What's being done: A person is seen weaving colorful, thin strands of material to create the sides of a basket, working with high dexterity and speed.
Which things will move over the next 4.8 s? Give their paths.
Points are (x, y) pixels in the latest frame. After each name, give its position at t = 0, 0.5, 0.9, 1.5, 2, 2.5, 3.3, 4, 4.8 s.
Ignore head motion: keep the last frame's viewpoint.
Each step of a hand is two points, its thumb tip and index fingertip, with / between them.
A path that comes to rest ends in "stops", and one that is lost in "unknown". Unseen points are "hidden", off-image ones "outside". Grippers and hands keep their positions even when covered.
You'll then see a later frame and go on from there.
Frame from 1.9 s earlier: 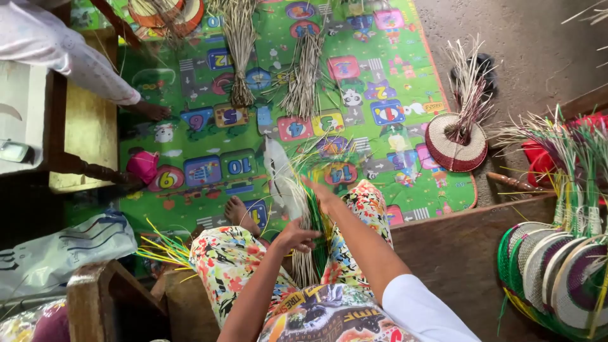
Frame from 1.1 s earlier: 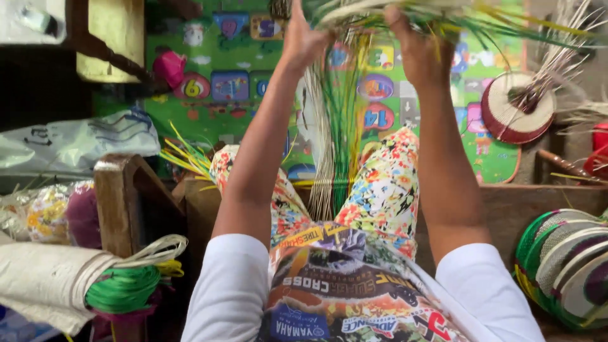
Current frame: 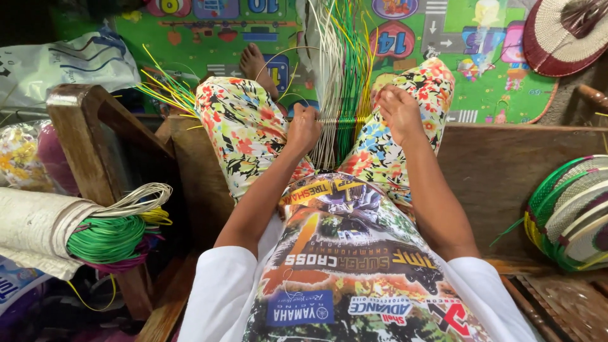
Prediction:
left hand: (321, 123)/(315, 118) (321, 120)/(315, 116) (319, 111)/(312, 110) (317, 109)/(310, 102) (317, 146)/(315, 148) (314, 148)/(310, 148) (313, 120)/(316, 116) (327, 108)/(324, 108) (318, 112)/(319, 115)
right hand: (389, 92)/(389, 85) (386, 91)/(387, 83) (333, 158)/(316, 151) (330, 160)/(318, 151) (338, 158)/(338, 161) (323, 146)/(317, 143) (316, 141)/(317, 136) (321, 151)/(315, 134) (324, 154)/(319, 128)

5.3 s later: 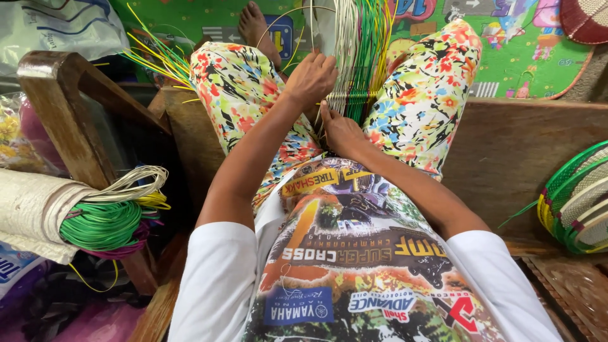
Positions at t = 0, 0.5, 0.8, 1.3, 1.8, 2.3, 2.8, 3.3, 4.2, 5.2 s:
white, green and yellow strand weaving: (351, 85) (351, 85) (350, 86) (349, 83) (351, 85) (350, 83) (349, 84) (350, 83) (354, 76) (355, 68)
left hand: (327, 75)/(327, 75) (323, 72)/(327, 70) (334, 61)/(307, 26) (331, 98)/(324, 89) (329, 103)/(320, 93) (321, 99)/(321, 89) (321, 98)/(318, 90) (332, 100)/(324, 94) (342, 98)/(329, 87) (348, 96)/(337, 83)
right hand: (337, 132)/(322, 99) (323, 129)/(320, 113) (331, 142)/(334, 128) (412, 83)/(417, 75) (391, 64)/(398, 54) (405, 45)/(399, 51) (403, 47)/(400, 47) (403, 47)/(401, 47) (400, 36)/(391, 48) (397, 36)/(391, 43)

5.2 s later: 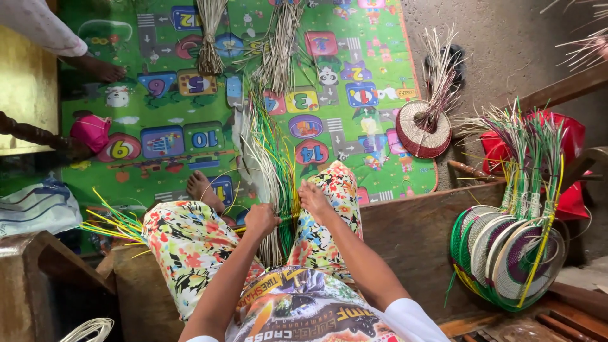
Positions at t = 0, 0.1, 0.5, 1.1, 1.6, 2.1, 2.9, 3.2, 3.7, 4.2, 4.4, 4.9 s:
left hand: (282, 223)/(272, 215) (283, 222)/(272, 214) (291, 222)/(281, 214) (296, 226)/(287, 218) (301, 226)/(289, 206) (299, 228)/(291, 209) (286, 223)/(293, 221) (298, 219)/(292, 215) (301, 209)/(293, 210) (306, 187)/(305, 201) (296, 173)/(296, 181) (313, 127)/(314, 138)
right hand: (302, 178)/(302, 182) (302, 178)/(302, 183) (300, 181)/(300, 184) (312, 170)/(303, 179) (320, 174)/(312, 182) (314, 177)/(307, 184) (329, 164)/(324, 166) (331, 167)/(322, 165) (306, 185)/(309, 178) (309, 183)/(311, 181) (299, 190)/(301, 179) (275, 177)/(282, 166)

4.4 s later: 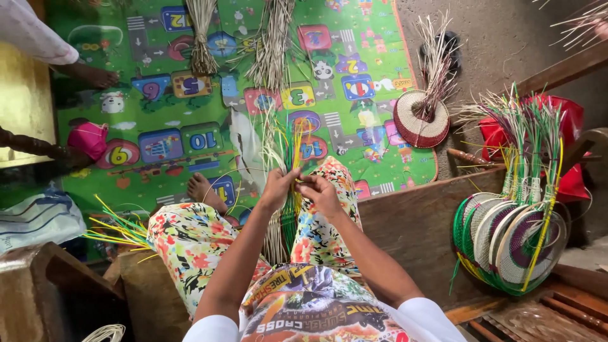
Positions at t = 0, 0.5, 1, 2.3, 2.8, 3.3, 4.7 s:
white, green and yellow strand weaving: (286, 204) (284, 201) (282, 209) (295, 217) (294, 220) (293, 219) (282, 220)
left hand: (295, 170)/(295, 178) (309, 123)/(310, 134) (253, 81)/(256, 86) (303, 202)/(310, 206) (307, 222)/(309, 206) (312, 237)/(312, 215) (296, 235)/(299, 221)
right hand: (298, 187)/(300, 176) (274, 175)/(280, 163) (299, 249)/(305, 258) (340, 272)/(350, 290) (339, 279)/(334, 287) (440, 243)/(437, 241) (283, 256)/(297, 229)

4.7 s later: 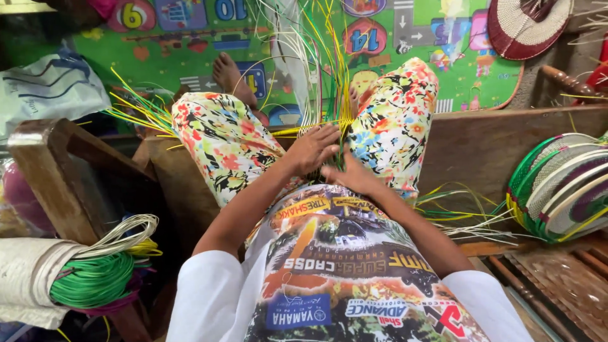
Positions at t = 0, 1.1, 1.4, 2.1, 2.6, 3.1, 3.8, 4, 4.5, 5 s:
left hand: (338, 149)/(343, 132) (380, 109)/(373, 110) (475, 224)/(469, 216) (356, 160)/(357, 134) (346, 170)/(349, 144) (304, 110)/(294, 95) (326, 116)/(319, 116) (322, 115)/(314, 113) (325, 116)/(313, 108) (322, 108)/(313, 106)
right hand: (322, 171)/(339, 142) (345, 178)/(354, 153) (336, 169)/(360, 113) (435, 252)/(438, 247) (492, 266)/(536, 275) (458, 135)/(484, 117) (332, 144)/(350, 118) (324, 139)/(352, 124) (335, 132)/(367, 116) (315, 124)/(312, 130)

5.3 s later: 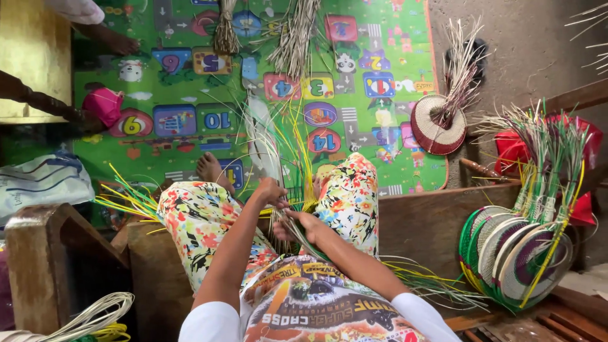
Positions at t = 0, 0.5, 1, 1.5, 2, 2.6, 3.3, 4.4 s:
left hand: (287, 191)/(280, 192) (293, 196)/(282, 187) (294, 179)/(289, 183) (267, 88)/(247, 85) (244, 27)/(195, 7) (270, 207)/(272, 202) (273, 218)/(273, 216) (274, 214)/(274, 216)
right hand: (283, 210)/(278, 220) (285, 212)/(283, 215) (309, 241)/(319, 251) outside/(447, 341) outside/(489, 334) (324, 195)/(323, 187) (280, 195)/(277, 197) (281, 219)/(285, 219)

